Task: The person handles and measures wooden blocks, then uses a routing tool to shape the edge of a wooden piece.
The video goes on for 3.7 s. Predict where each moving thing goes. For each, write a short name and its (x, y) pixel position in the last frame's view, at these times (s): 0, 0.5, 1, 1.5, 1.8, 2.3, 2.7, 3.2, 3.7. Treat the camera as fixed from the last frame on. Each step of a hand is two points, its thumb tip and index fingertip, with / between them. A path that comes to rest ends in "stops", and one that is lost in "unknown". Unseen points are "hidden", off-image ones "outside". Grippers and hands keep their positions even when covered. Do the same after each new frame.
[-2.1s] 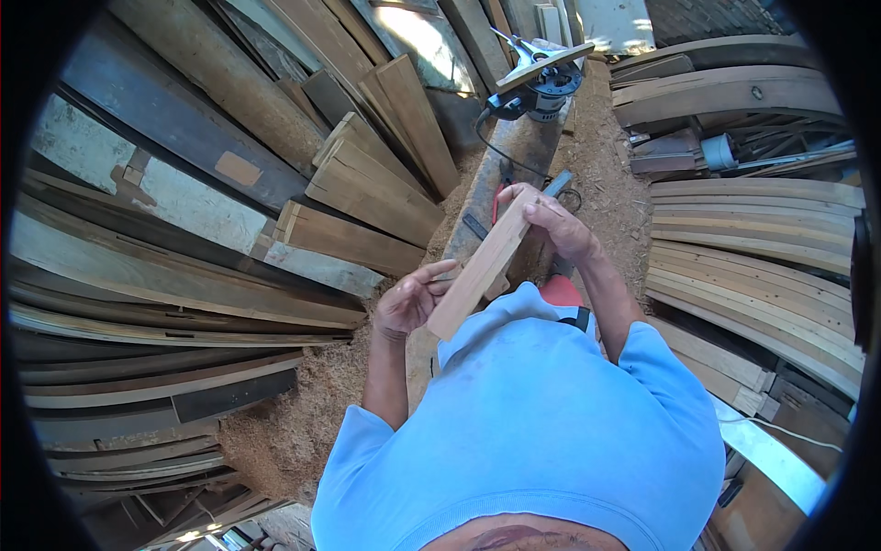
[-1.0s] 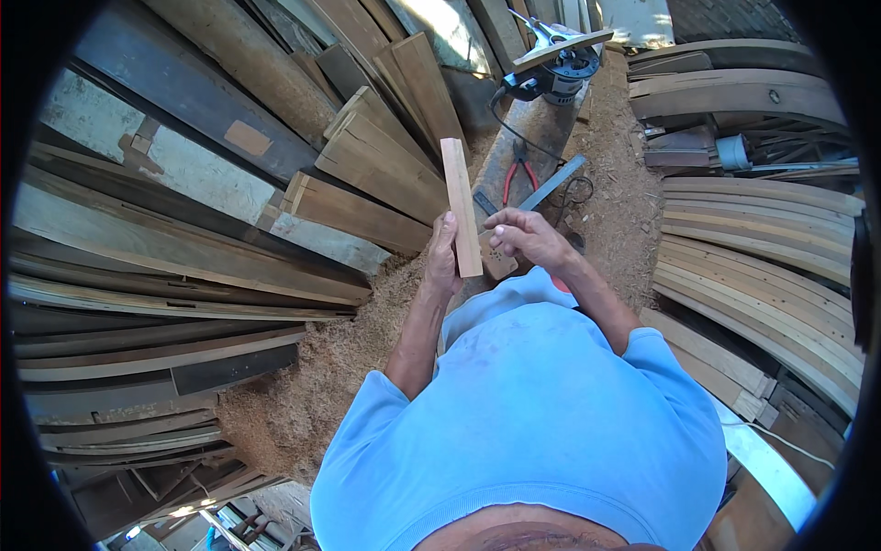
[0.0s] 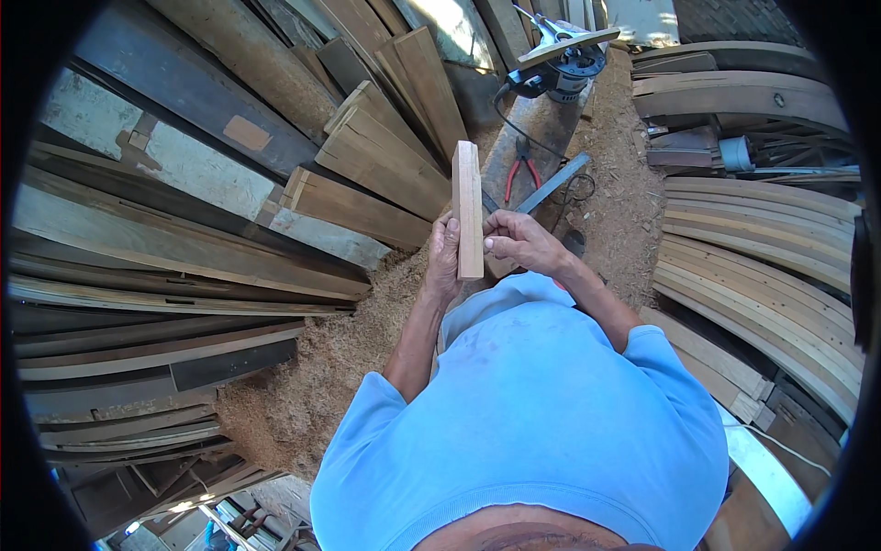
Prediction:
light grooved wooden board: (468, 211) (466, 212) (463, 211) (457, 209) (432, 212) (336, 213) (464, 248) (468, 256) (459, 260)
brown wooden marking gauge block: (501, 264) (501, 264) (501, 264) (501, 264) (482, 244) (457, 217) (449, 190) (461, 256) (441, 268)
left hand: (449, 218)/(465, 210) (445, 220)/(464, 215) (440, 218)/(461, 220) (435, 217)/(454, 217) (415, 225)/(432, 214) (364, 222)/(349, 206) (442, 227)/(428, 209) (462, 275)/(448, 243) (426, 203)/(425, 172)
right hand: (487, 244)/(479, 236) (490, 238)/(481, 234) (501, 223)/(495, 227) (518, 229)/(528, 221) (489, 274)/(497, 228) (512, 242)/(482, 220) (532, 178)/(479, 181) (536, 201)/(482, 193) (478, 228)/(458, 199)

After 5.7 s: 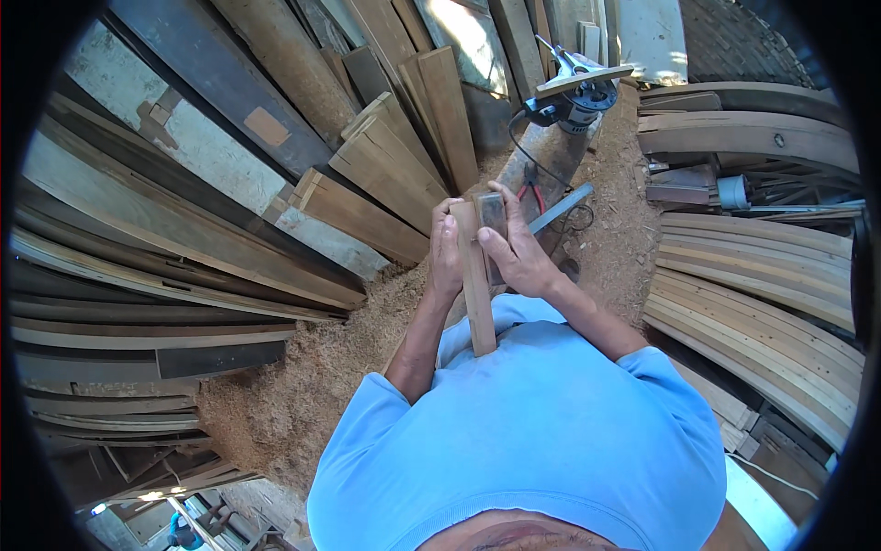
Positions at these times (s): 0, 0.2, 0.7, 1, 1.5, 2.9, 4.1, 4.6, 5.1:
light grooved wooden board: (475, 278) (482, 284) (446, 251) (475, 213) (495, 218) (494, 230) (454, 269) (452, 275) (448, 253)
brown wooden marking gauge block: (493, 234) (484, 178) (523, 226) (527, 248) (525, 257) (515, 216) (520, 249) (561, 249) (529, 245)
left hand: (446, 216)/(462, 201) (456, 222)/(472, 209) (424, 211)/(414, 181) (480, 231)/(452, 208) (478, 226)/(473, 202) (487, 256)/(485, 209) (495, 259)/(481, 243) (464, 300)/(428, 275) (459, 274)/(441, 260)
right hand: (484, 229)/(488, 182) (477, 187)/(489, 153) (540, 208)/(512, 203) (555, 212)/(505, 217) (522, 255)/(501, 216) (514, 188)/(513, 179) (531, 243)/(526, 238) (569, 246)/(558, 243) (536, 241)/(535, 239)

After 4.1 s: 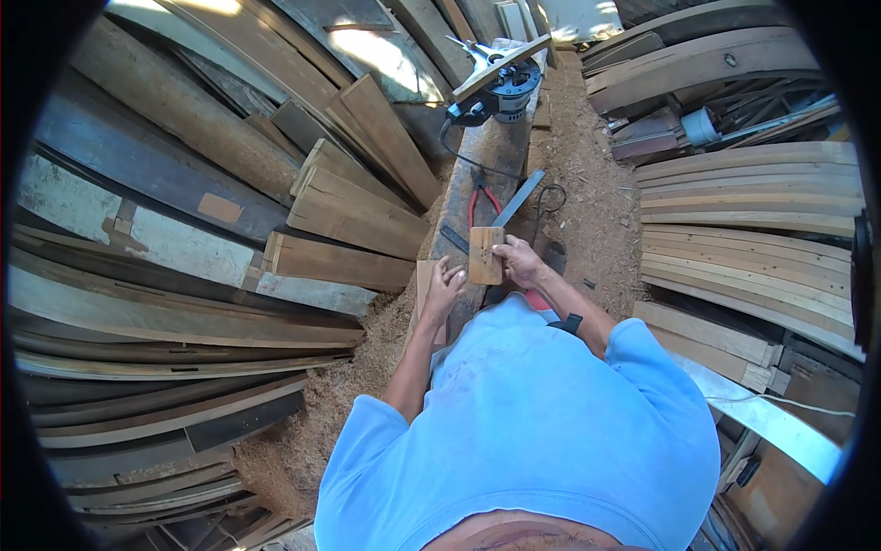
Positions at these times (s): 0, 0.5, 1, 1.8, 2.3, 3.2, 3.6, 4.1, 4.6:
light grooved wooden board: (427, 292) (431, 295) (419, 276) (434, 259) (478, 210) (603, 144) (611, 121) (634, 130) (647, 128)
brown wooden marking gauge block: (486, 255) (530, 241) (498, 245) (520, 254) (582, 231) (670, 175) (690, 159) (724, 132) (715, 136)
left hand: (462, 273)/(448, 259) (448, 316)/(409, 300) (434, 294)/(417, 283) (445, 277)/(433, 263) (471, 217)/(483, 224) (597, 141)/(602, 155) (609, 117)/(611, 131) (636, 129)/(635, 144) (651, 126)/(646, 140)
right hand: (494, 246)/(490, 242) (537, 236)/(526, 236) (502, 240)/(502, 237) (526, 243)/(517, 249) (593, 227)/(576, 225) (676, 177)/(669, 174) (699, 160)/(693, 160) (732, 131)/(731, 136) (723, 132)/(725, 140)

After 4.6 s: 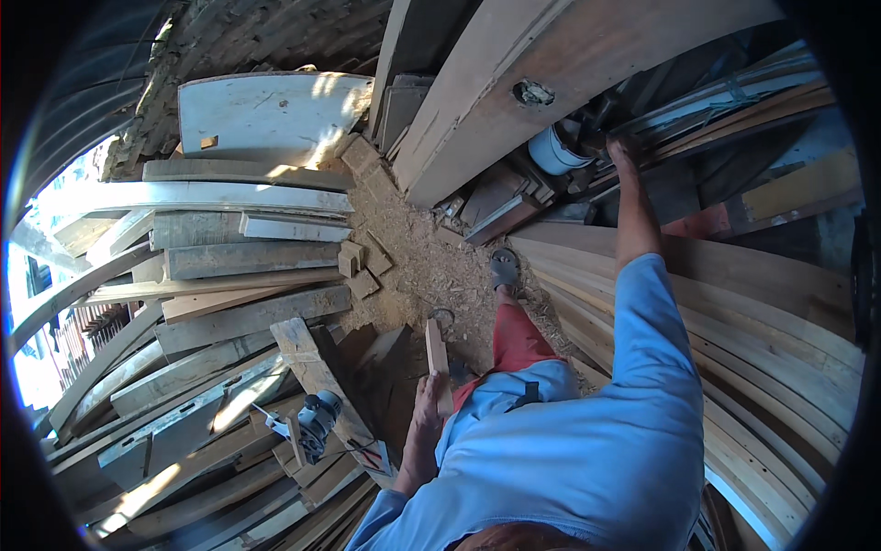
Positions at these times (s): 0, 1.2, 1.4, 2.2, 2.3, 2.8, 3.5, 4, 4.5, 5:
light grooved wooden board: (438, 361) (362, 443) (353, 423) (304, 361) (301, 358) (318, 366) (322, 363) (346, 387) (372, 415) (389, 369)
electric router with wooden fence: (311, 427) (311, 427) (311, 427) (299, 411) (294, 410) (319, 410) (320, 402) (304, 424) stops
left hand: (434, 374)/(442, 378) (357, 459)/(369, 441) (330, 460)/(315, 456) (293, 434)/(295, 437) (287, 433)/(290, 436) (318, 445)/(314, 446) (328, 448)/(318, 445) (307, 449)/(279, 447) (359, 427)/(346, 407) (377, 347)/(385, 353)
right hand: (605, 130)/(614, 136) (355, 440)/(354, 435) (347, 421)/(345, 414) (295, 354)/(294, 349) (293, 353)/(291, 349) (308, 359)/(306, 355) (313, 352)/(309, 356) (338, 376)/(330, 381) (362, 387)/(361, 406) (571, 192)/(573, 202)

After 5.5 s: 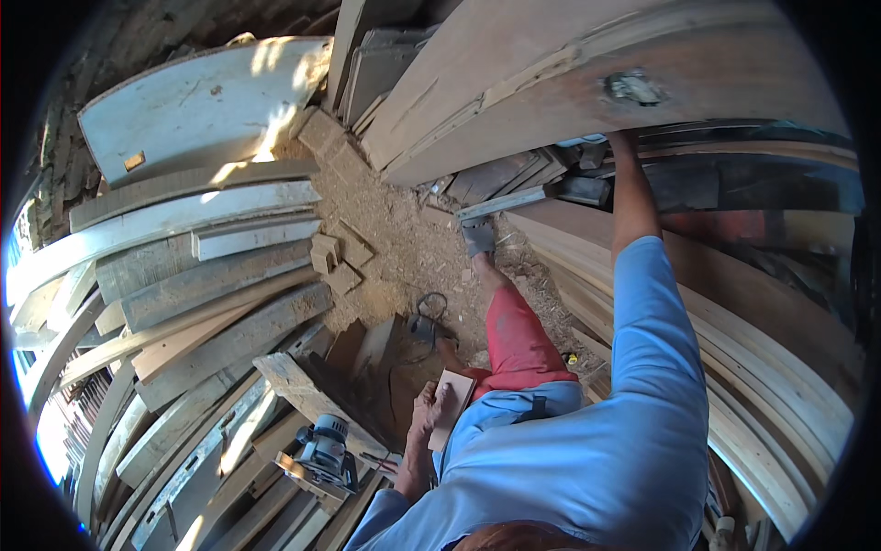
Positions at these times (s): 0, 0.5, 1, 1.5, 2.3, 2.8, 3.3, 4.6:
light grooved wooden board: (449, 409) (452, 401) (457, 397) (433, 404) (418, 530) (429, 536) (409, 527) (420, 517)
brown wooden marking gauge block: hidden hidden hidden (506, 254) (414, 550) (392, 547) (396, 549) (390, 539)
left hand: (445, 386)/(443, 387) (444, 379)/(443, 390) (446, 373)/(447, 380) (407, 387)/(424, 379) (399, 543)/(407, 514) (412, 550)/(403, 516) (391, 541)/(394, 510) (394, 525)/(411, 505)
right hand: (598, 102)/(618, 105) (599, 95)/(619, 98) (614, 97)/(626, 104) (527, 288)/(504, 254) outside/(394, 534) outside/(374, 532) outside/(377, 535) (395, 549)/(370, 527)

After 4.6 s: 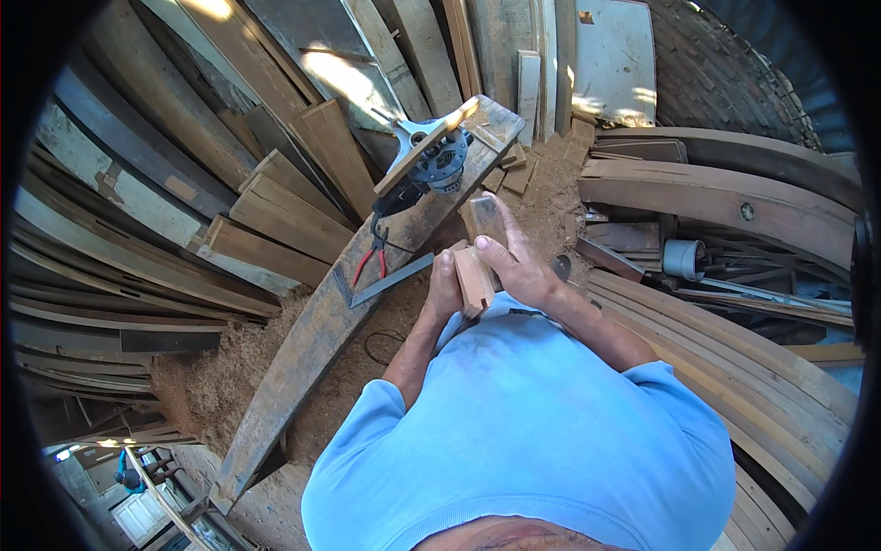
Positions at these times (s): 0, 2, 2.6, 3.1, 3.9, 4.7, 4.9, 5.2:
light grooved wooden board: (474, 280) (458, 241) (470, 242) stops
brown wooden marking gauge block: (485, 227) (499, 232) (500, 238) (497, 237) (487, 211) (502, 207) (505, 232) (502, 248)
left hand: (445, 247)/(482, 260) (477, 267)/(455, 220) (482, 263)/(463, 217) (481, 258)/(465, 216) (477, 255)/(462, 215) (479, 270)/(456, 217) (485, 275)/(456, 214) (488, 269)/(459, 210)
right hand: (482, 236)/(492, 194) (501, 221)/(495, 198) (488, 236)/(500, 196) (486, 227)/(492, 193) (479, 222)/(493, 184) (503, 205)/(506, 170) (509, 231)/(508, 185) (496, 253)/(505, 202)

